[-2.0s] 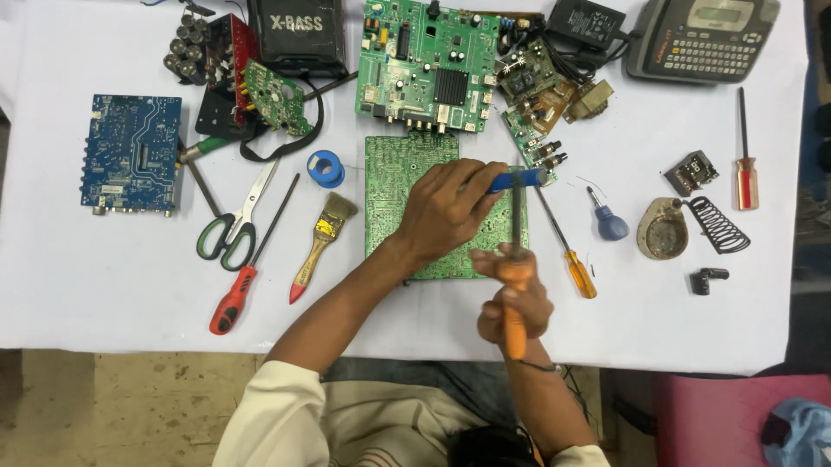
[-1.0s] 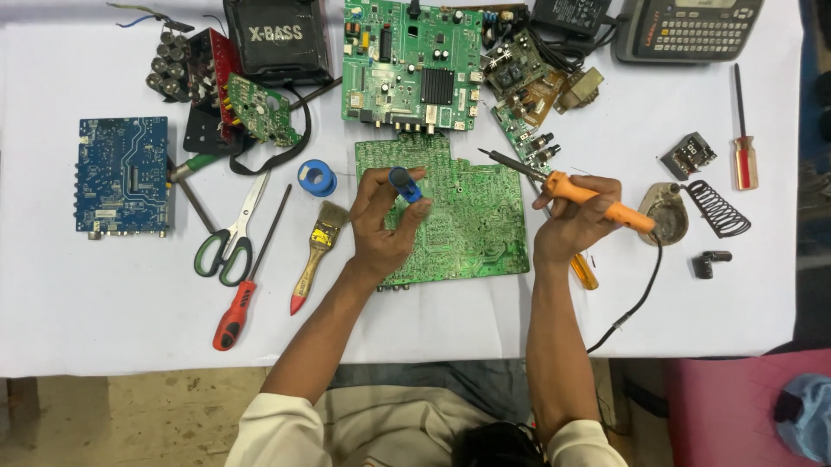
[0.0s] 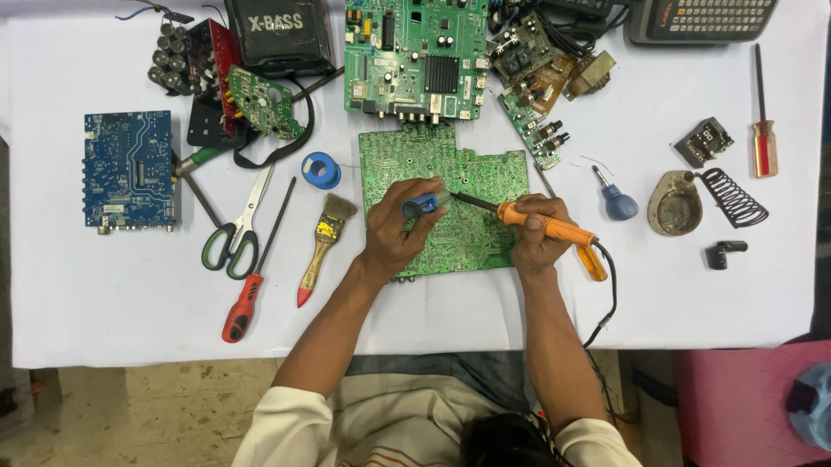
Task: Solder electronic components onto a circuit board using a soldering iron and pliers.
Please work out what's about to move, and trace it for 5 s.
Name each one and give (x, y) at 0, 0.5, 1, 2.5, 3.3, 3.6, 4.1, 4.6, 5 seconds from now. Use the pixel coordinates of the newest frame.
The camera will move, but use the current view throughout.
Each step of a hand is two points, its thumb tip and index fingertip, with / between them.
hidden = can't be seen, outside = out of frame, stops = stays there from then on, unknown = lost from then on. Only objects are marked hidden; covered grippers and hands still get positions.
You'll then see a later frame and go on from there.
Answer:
orange soldering iron: (517, 215) (516, 215) (513, 214) (508, 215) (503, 216) (504, 217) (520, 209) (524, 244) (506, 235)
blue desoldering pump: (422, 205) (422, 202) (426, 203) (425, 205) (427, 208) (428, 210) (430, 216) (461, 221) (468, 227)
left hand: (441, 205)/(436, 180) (438, 204)/(435, 180) (441, 207)/(439, 180) (442, 207)/(440, 179) (444, 209)/(441, 183) (447, 209)/(443, 186) (449, 216)/(444, 193) (467, 235)/(466, 209) (467, 248)/(469, 220)
right hand: (534, 214)/(522, 210) (535, 214)/(518, 210) (533, 216)/(517, 211) (524, 216)/(508, 211) (516, 219)/(505, 214) (516, 220)/(506, 214) (538, 255)/(535, 208) (490, 292)/(521, 262) (469, 306)/(495, 260)

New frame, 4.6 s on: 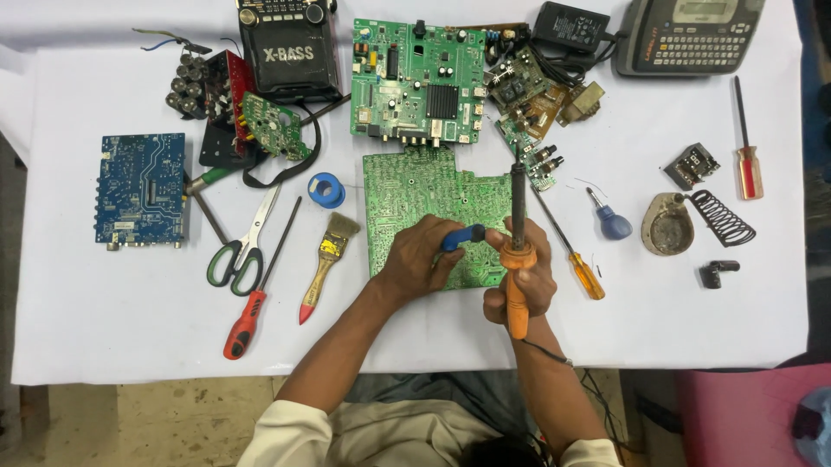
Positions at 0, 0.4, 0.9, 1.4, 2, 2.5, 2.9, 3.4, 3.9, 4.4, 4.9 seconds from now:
orange soldering iron: (518, 257) (501, 250) (485, 262) (493, 246) (572, 251) (506, 215) (503, 215) (504, 220) (497, 231) stops
blue desoldering pump: (458, 237) (465, 243) (461, 247) (462, 241) (430, 230) (428, 227) (415, 211) (425, 219) (424, 221) (418, 227) (418, 228)
left hand: (465, 250)/(463, 226) (465, 262)/(467, 237) (461, 265)/(462, 240) (465, 256)/(463, 240) (444, 249)/(439, 236) (431, 224)/(439, 204) (441, 220)/(426, 197) (442, 232)/(441, 209) (446, 227)/(436, 205) (441, 224)/(429, 208) (441, 225)/(425, 209)
right hand: (487, 303)/(515, 273) (467, 317)/(491, 273) (452, 308)/(473, 277) (464, 312)/(484, 265) (562, 316)/(597, 264) (526, 236)/(507, 204) (524, 234)/(504, 207) (521, 231)/(508, 217) (515, 235)/(500, 227) stops

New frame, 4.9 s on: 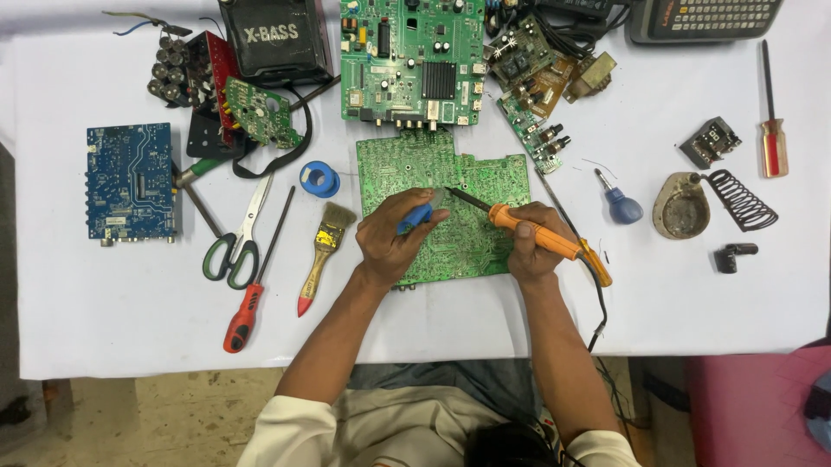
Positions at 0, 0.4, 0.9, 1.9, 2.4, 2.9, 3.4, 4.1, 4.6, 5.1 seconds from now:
blue desoldering pump: (417, 217) (418, 220) (419, 213) (403, 193) (415, 206) stops

